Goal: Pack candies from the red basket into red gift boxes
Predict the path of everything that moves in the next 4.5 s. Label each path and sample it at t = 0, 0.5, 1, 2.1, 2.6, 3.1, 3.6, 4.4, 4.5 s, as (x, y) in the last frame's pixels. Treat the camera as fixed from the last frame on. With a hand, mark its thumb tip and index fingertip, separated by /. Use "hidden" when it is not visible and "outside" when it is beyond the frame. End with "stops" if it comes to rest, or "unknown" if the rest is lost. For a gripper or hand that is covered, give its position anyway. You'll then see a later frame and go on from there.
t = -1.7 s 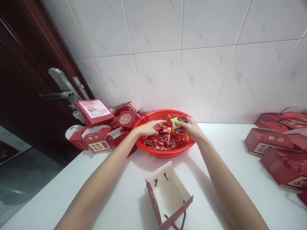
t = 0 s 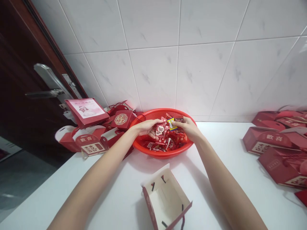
red candy packet with white dots: (162, 135) (165, 144) stops
left hand: (165, 122)/(164, 129) (165, 124)/(163, 125) (166, 127)/(164, 116) (164, 127)/(161, 126) (165, 128)/(165, 126) (164, 127)/(168, 124) (171, 124)/(167, 127) (167, 125)/(164, 129) (168, 125)/(166, 127)

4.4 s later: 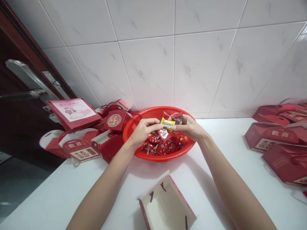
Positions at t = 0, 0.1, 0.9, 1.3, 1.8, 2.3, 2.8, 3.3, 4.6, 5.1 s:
bunch of yellow and red wrapped candies: (168, 124) (168, 123) (171, 125) (172, 123) (173, 122) (172, 123) (171, 125) (172, 125) (177, 119) (180, 117)
left hand: (165, 126)/(162, 130) (166, 125)/(164, 128) (162, 125)/(160, 113) (165, 126)/(164, 125) (162, 128)/(164, 125) (160, 128)/(162, 126) (150, 128)/(155, 122) (154, 149)/(152, 145) (154, 127)/(157, 121) (171, 151)/(180, 141)
right hand: (170, 128)/(170, 123) (169, 125)/(168, 122) (168, 122)/(169, 120) (169, 121)/(170, 119) (169, 119)/(171, 119) (169, 119)/(169, 120) (167, 123)/(169, 122) (168, 122)/(170, 121) (174, 114)/(177, 116) (179, 112)/(182, 113)

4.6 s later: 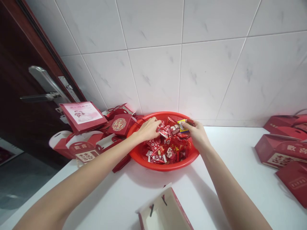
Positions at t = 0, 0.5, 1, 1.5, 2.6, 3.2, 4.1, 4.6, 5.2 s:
left hand: (158, 132)/(161, 126) (175, 159)/(184, 149) (160, 128)/(159, 126) (169, 146)/(180, 143) (160, 124)/(164, 122) (159, 127)/(161, 115) (163, 143)/(160, 135) (166, 139)/(163, 136) (164, 147)/(168, 141)
right hand: (179, 121)/(182, 123) (184, 119)/(188, 120) (184, 118)/(187, 121) (185, 118)/(188, 119) (186, 118)/(189, 120) (185, 118)/(188, 120) stops

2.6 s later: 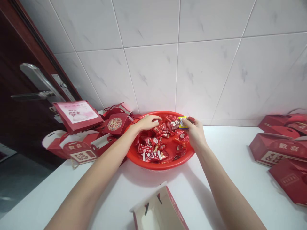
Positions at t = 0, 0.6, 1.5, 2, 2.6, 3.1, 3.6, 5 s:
left hand: (157, 123)/(161, 122) (156, 126)/(158, 114) (160, 143)/(157, 134) (163, 139)/(160, 135) (160, 147)/(165, 140) (156, 138)/(164, 134) (156, 140)/(156, 137) (159, 127)/(158, 126)

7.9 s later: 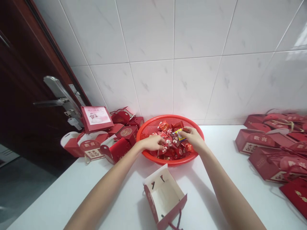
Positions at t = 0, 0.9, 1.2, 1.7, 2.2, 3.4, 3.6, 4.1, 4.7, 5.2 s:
small red candy with white ends: hidden (164, 134) (166, 135) (166, 137) (168, 134) (165, 132) (166, 132) (165, 133) (166, 133) (169, 129)
left hand: (163, 152)/(164, 153) (166, 132)/(166, 131) (168, 132)/(167, 135) (170, 144)/(173, 141) (169, 139)/(170, 128) (167, 135)/(166, 132) (167, 134)/(166, 131) (168, 133)/(165, 133) (162, 132)/(165, 130) (156, 153)/(160, 145)
right hand: (178, 131)/(180, 133) (176, 131)/(178, 131) (174, 131)/(176, 133) (174, 138)/(176, 132) (174, 136)/(178, 129) (175, 131)/(177, 134) (174, 129)/(175, 133) (174, 134)/(174, 134) (174, 134)/(175, 133) (177, 130)/(179, 130)

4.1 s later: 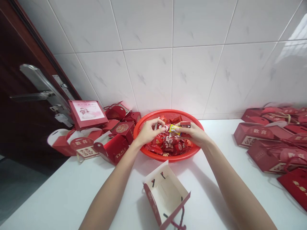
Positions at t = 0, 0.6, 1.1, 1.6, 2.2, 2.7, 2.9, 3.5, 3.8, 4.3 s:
bunch of yellow and red wrapped candies: (175, 129) (176, 128) (178, 125) (178, 123) (179, 122) (179, 123) (179, 123) (179, 123) (178, 124) (173, 126)
red snack packet with cartoon print: (155, 149) (155, 149) (158, 144) (160, 137) stops
small red candy with white ends: (165, 128) (166, 128) (168, 123) (169, 121) (171, 120) (170, 121) (170, 121) (171, 122) (170, 123) (166, 124)
left hand: (167, 128)/(164, 128) (161, 127)/(164, 125) (155, 149)/(159, 141) (159, 126)/(155, 134) (156, 120)/(156, 123) (148, 132)/(154, 135) (149, 144)/(154, 146) (159, 135)/(157, 140) (158, 135)/(163, 129) (169, 127)/(166, 124)
right hand: (174, 128)/(174, 129) (175, 128)/(175, 128) (177, 124)/(179, 125) (179, 122)/(179, 123) (179, 121)/(181, 122) (179, 122)/(181, 123) (178, 122)/(180, 123) (178, 122)/(181, 123) (178, 122)/(180, 124) (175, 126)/(175, 121)

